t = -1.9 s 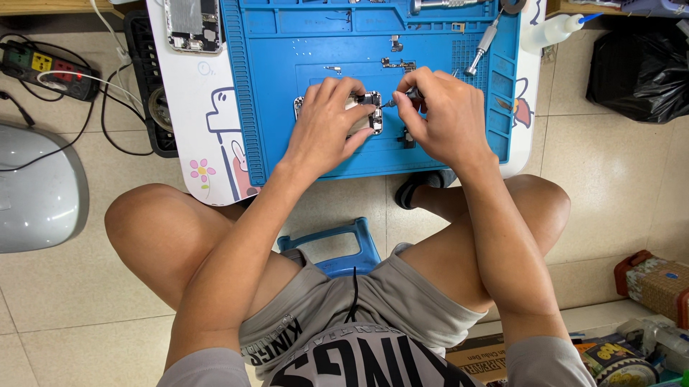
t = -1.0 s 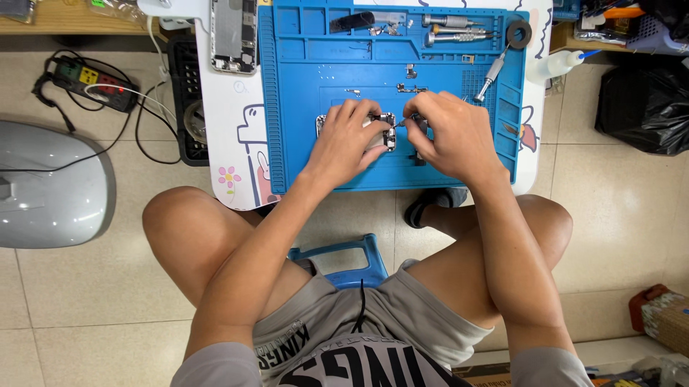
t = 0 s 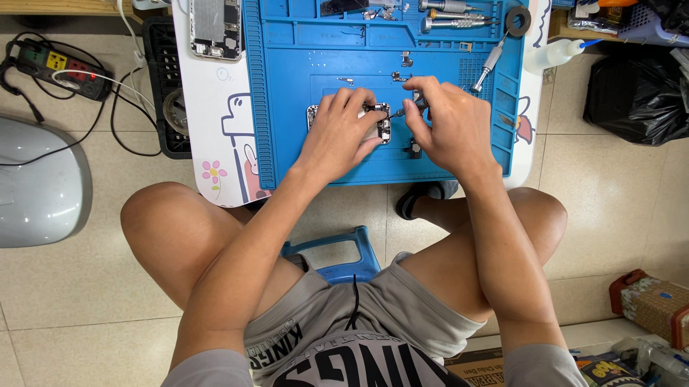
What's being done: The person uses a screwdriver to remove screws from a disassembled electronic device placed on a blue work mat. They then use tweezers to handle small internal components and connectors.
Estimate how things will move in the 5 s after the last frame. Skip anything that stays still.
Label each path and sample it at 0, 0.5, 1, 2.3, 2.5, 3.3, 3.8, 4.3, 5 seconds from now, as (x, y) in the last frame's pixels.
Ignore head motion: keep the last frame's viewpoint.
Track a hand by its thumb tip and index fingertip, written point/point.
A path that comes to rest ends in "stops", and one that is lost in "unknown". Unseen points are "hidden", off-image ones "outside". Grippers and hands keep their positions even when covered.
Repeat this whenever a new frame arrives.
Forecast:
right hand: (409, 97)/(408, 86) (399, 102)/(410, 104) (405, 100)/(408, 105) (402, 104)/(405, 97) (400, 104)/(401, 95) (402, 112)/(407, 103) (402, 110)/(407, 102) (400, 113)/(403, 102) (403, 117)/(405, 107)

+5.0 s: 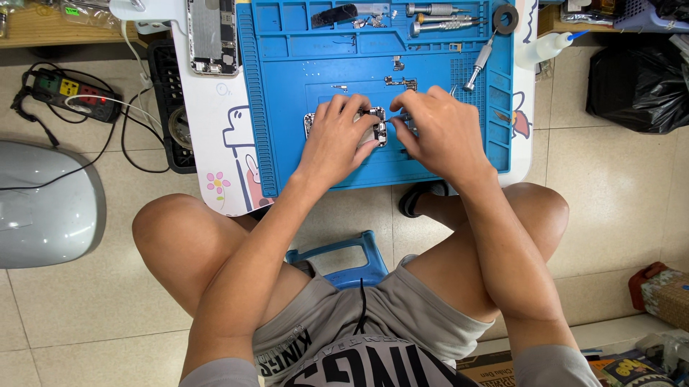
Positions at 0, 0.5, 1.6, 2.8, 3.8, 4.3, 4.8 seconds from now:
blue metal precision screwdriver: (406, 118) (401, 118) (413, 115) (406, 176) (398, 167) stops
left hand: (374, 142)/(373, 124) (373, 143)/(371, 125) (373, 144)/(372, 125) (358, 153)/(363, 145) (359, 156)/(363, 142) (361, 162)/(368, 141) (361, 164)/(371, 135)
right hand: (396, 118)/(397, 108) (393, 120)/(393, 108) (400, 115)/(400, 96) (395, 170)/(393, 169) (388, 162)/(387, 162) stops

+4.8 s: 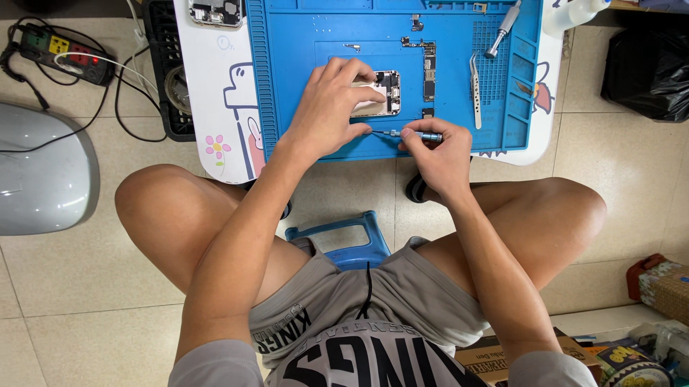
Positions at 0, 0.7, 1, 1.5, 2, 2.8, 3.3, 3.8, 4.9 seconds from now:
blue metal precision screwdriver: (413, 134) (439, 122) (437, 122) (438, 122) (438, 122) (439, 76) (427, 83) stops
left hand: (370, 134)/(382, 101) (368, 128)/(378, 99) (374, 132)/(383, 90) (374, 134)/(384, 87) (372, 130)/(383, 87) (383, 115)/(386, 99) (385, 114)/(390, 93) stops
right hand: (403, 128)/(400, 129) (433, 116)/(430, 114) (430, 114)/(426, 115) (432, 113)/(427, 113) (432, 113)/(428, 112) (430, 71)/(431, 73) (420, 78)/(418, 80) (424, 77)/(421, 78) (418, 78)/(415, 78)

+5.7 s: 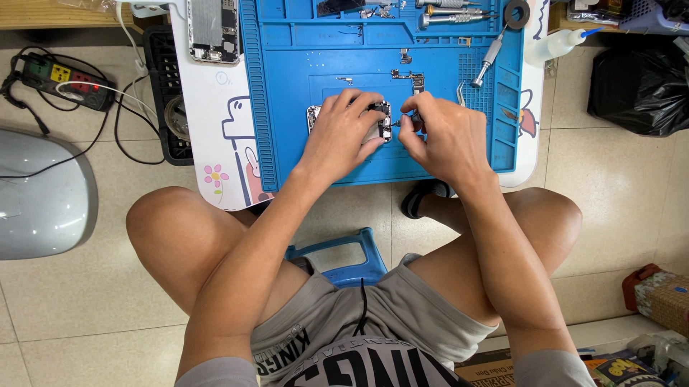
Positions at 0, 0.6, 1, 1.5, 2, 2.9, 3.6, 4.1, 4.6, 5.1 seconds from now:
right hand: (407, 113)/(405, 110) (408, 109)/(406, 98) (407, 113)/(405, 101) (403, 105)/(408, 108) (399, 115)/(398, 109) (399, 116)/(401, 106) (399, 113)/(404, 104) (398, 122)/(398, 109) (405, 122)/(405, 109) (407, 134)/(401, 122)

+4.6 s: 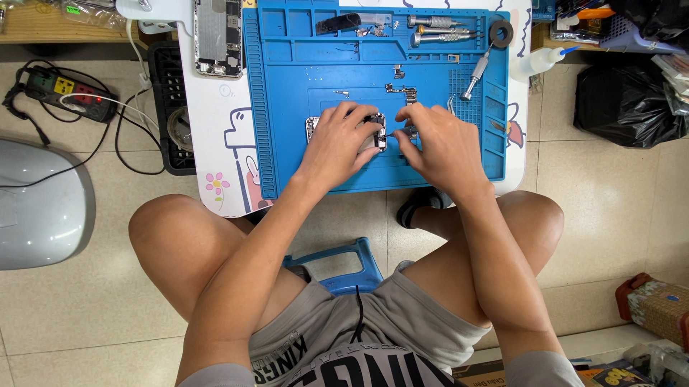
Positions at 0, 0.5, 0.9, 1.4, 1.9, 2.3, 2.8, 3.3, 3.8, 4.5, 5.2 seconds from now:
blue metal precision screwdriver: (407, 131) (408, 134) (408, 133) (418, 134) (429, 172) (412, 172) (407, 170) (409, 170) (409, 170) (420, 170) (417, 170)
left hand: (375, 150)/(375, 131) (375, 153)/(376, 132) (374, 150)/(378, 130) (373, 152)/(377, 131) (372, 153)/(379, 134) (370, 153)/(381, 130) (371, 158)/(382, 129) stops
right hand: (401, 131)/(401, 119) (402, 143)/(397, 132) (400, 137)/(402, 126) (408, 136)/(413, 128) (425, 165)/(433, 164) (405, 165)/(411, 167) (401, 163)/(406, 165) (401, 164)/(407, 166) (402, 163)/(407, 166) (411, 162)/(418, 165) (408, 162)/(415, 165)

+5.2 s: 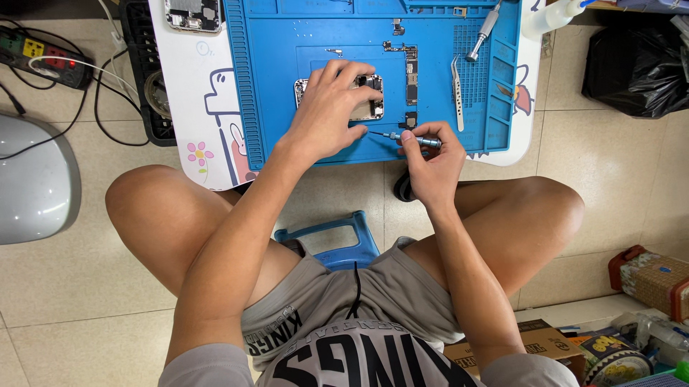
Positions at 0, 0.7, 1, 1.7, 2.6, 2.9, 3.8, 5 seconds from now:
blue metal precision screwdriver: (413, 139) (416, 138) (416, 138) (414, 139) (412, 138) (413, 138) (414, 139) (423, 71)
right hand: (404, 130)/(411, 133) (408, 130)/(414, 133) (407, 130)/(414, 132) (405, 131)/(413, 133) (403, 131)/(410, 134) (403, 132)/(410, 135) (405, 131)/(411, 134) (411, 65)/(422, 39)

